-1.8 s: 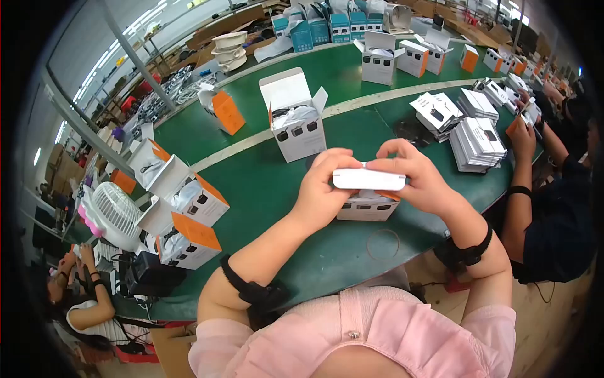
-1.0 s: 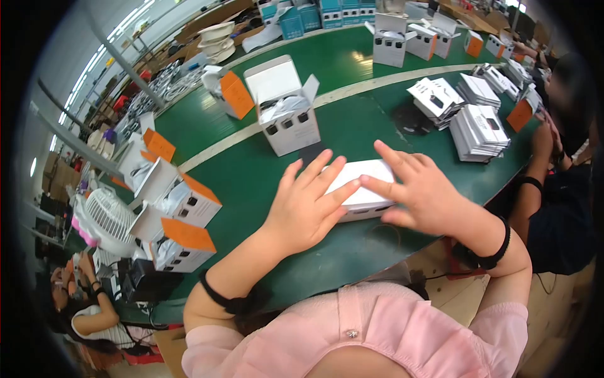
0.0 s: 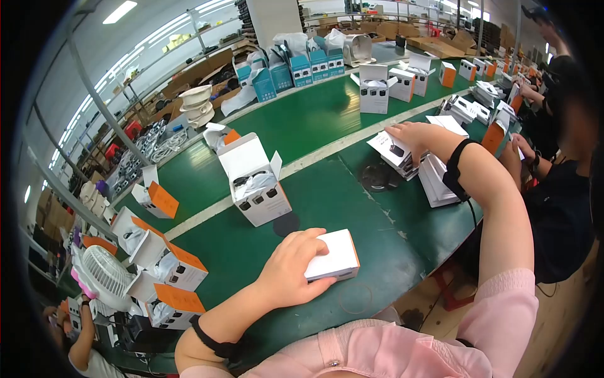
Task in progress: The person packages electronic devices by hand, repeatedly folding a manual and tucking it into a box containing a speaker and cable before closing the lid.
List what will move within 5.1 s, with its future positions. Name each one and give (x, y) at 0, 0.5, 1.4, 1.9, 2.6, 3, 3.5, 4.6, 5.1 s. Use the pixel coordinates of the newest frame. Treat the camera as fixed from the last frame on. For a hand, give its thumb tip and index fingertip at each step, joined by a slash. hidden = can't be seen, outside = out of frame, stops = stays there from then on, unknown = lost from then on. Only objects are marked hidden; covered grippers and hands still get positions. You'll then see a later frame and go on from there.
white and orange speaker box: (332, 256) (335, 256) (244, 85) (214, 138) (190, 174) stops
white and orange speaker box: (156, 198) (156, 198) (156, 198) (156, 198) (169, 172) (128, 301) (240, 287) (254, 281) (260, 274)
white user manual: (392, 147) (390, 118) (397, 126) (386, 135) (325, 179) (317, 201) (282, 228) (275, 252) (263, 248)
left hand: (329, 278)/(324, 250) (328, 280)/(326, 245) (243, 88)/(224, 72) (221, 141)/(216, 140) (164, 162)/(165, 162) (144, 202)/(145, 197) (225, 259)/(224, 253) (271, 294)/(254, 264) (275, 296)/(259, 267)
right hand: (420, 167)/(387, 126) (377, 146)/(399, 135) (405, 142)/(405, 143) (389, 130)/(386, 125) (350, 174)/(336, 168) (331, 204)/(340, 200) (305, 242)/(306, 244) (288, 263)/(285, 260) (277, 251)/(264, 238)

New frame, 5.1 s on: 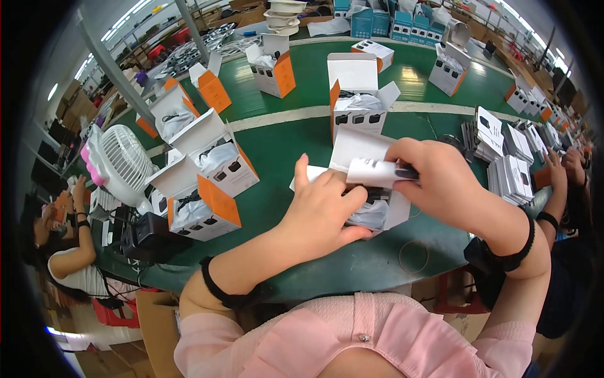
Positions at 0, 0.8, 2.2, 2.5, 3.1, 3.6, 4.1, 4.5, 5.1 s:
white and orange speaker box: (366, 201) (360, 202) (365, 209) (365, 213) (378, 226) (362, 212) (356, 219) (356, 216) (361, 217)
white user manual: (377, 172) (355, 184) (370, 185) hidden hidden hidden hidden hidden hidden
left hand: (362, 233)/(362, 193) (364, 236)/(364, 200) (365, 244)/(364, 203) (365, 245)/(365, 207) (373, 252)/(374, 219) (298, 199)/(304, 190) (345, 208)/(351, 171) (337, 222)/(357, 190) (352, 236)/(368, 195)
right hand: (404, 180)/(396, 161) (387, 197)/(387, 190) (395, 198)/(398, 188) (391, 211)/(393, 204) (394, 211)/(380, 195) (420, 224)/(416, 157) (382, 249)/(361, 228) (382, 234)/(362, 213) (381, 254)/(368, 209)

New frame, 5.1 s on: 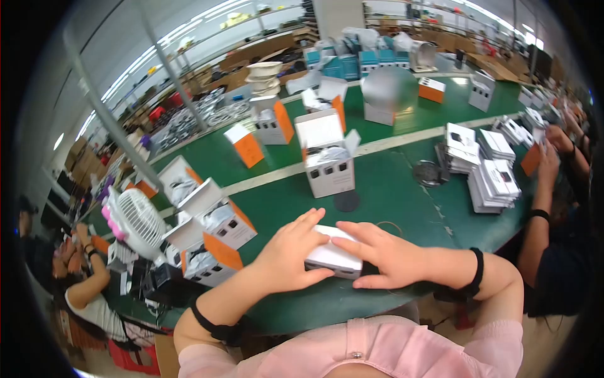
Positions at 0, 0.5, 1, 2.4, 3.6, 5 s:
white and orange speaker box: (333, 252) (280, 126) (242, 88) hidden (334, 109) (334, 109)
white and orange speaker box: (272, 122) (272, 122) (272, 122) (336, 104) (307, 228) (342, 235)
white user manual: (462, 140) (457, 139) (456, 136) (442, 127) (347, 250) (319, 215)
left hand: (327, 268)/(332, 233) (265, 115)/(241, 117) (248, 85)/(227, 92) (294, 75)/(294, 91) (317, 256)/(335, 247) (336, 264)/(328, 226)
right hand: (355, 280)/(333, 245) (465, 160)/(461, 137) (462, 149)/(462, 151) (455, 130)/(462, 130) (393, 262)/(380, 255) (338, 218)/(331, 208)

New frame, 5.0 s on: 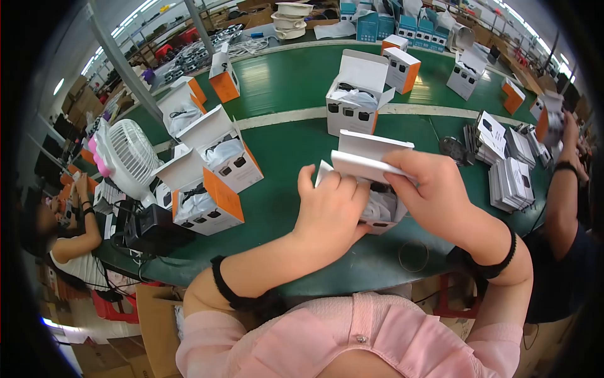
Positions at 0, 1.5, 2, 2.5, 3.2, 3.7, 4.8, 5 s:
white and orange speaker box: (377, 197) (373, 196) (370, 194) (368, 198) (363, 205) (366, 202) (299, 76) (307, 69)
white user manual: (458, 202) (458, 202) (458, 202) (458, 202) (458, 202) (458, 202) (444, 192) (447, 191)
left hand: (364, 228)/(366, 183) (363, 229)/(364, 188) (363, 227)/(364, 185) (310, 195)/(297, 164) (339, 218)/(355, 187) (346, 230)/(364, 196) (293, 83)/(279, 81) (299, 78)/(291, 74)
right hand: (391, 176)/(385, 162) (406, 182)/(403, 173) (393, 191)/(391, 184) (434, 201)/(433, 163) (389, 222)/(372, 199) (387, 227)/(369, 200) (451, 198)/(462, 168) (447, 197)/(452, 173)

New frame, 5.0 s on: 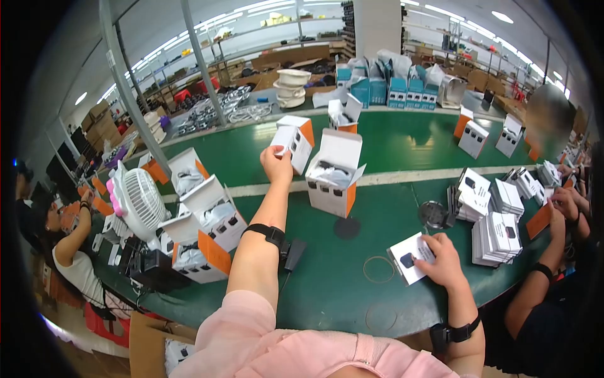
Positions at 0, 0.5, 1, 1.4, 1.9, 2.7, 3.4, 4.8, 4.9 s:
white and orange speaker box: (293, 147) (300, 148) (432, 150) stops
white and orange speaker box: hidden hidden hidden hidden hidden (188, 147) (188, 147) (231, 150) (233, 149)
white user manual: (412, 258) (413, 261) (421, 265) (418, 255) (353, 238) (335, 242) (343, 242) (386, 232) (384, 234)
left hand: (288, 153)/(281, 149) (294, 162)/(288, 153) (351, 258)/(354, 253) (371, 284)/(379, 262) (332, 233)/(330, 230) (335, 236)/(333, 217) (341, 236)/(337, 234) (224, 159)/(223, 156) (228, 168)/(224, 164)
right hand: (419, 262)/(425, 239) (417, 270)/(425, 238) (419, 271)/(437, 230) (418, 259)/(435, 218) (363, 234)/(358, 227) (365, 252)/(350, 240) (364, 245)/(367, 236) (389, 249)/(389, 252) (386, 248)/(387, 254)

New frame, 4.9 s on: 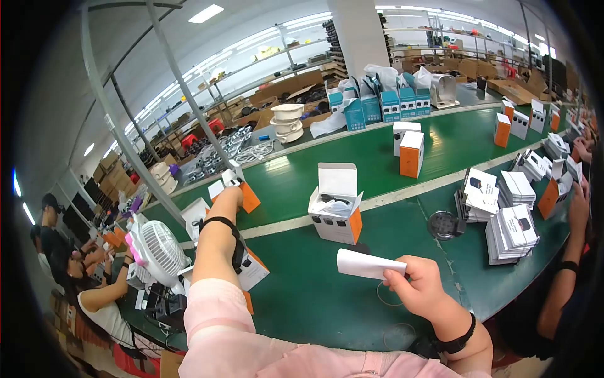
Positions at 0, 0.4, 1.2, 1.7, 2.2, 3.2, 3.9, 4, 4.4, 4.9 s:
white and orange speaker box: (241, 192) (252, 188) (304, 290) (302, 319) (312, 304) (321, 303) (321, 306) (321, 305) (322, 308) (338, 315)
white user manual: (371, 266) (362, 277) (386, 265) (342, 283) (325, 286) (324, 297) (313, 299) (315, 295) (315, 301) (325, 302)
left hand: (239, 211)/(235, 207) (246, 190)/(243, 187) (298, 284)/(303, 284) (319, 296)/(317, 262) (306, 311)/(299, 290) (314, 330)/(312, 304) (316, 335)/(316, 307) (317, 335)/(316, 307) (316, 336)/(317, 308) (317, 335)/(320, 315)
right hand: (386, 273)/(389, 278) (378, 285)/(394, 287) (401, 264)/(406, 261) (363, 281)/(368, 259) (342, 284)/(331, 277) (347, 303)/(346, 301) (334, 305)/(333, 301) (332, 296)/(331, 293) (343, 307)/(339, 305) (352, 314)/(336, 299)

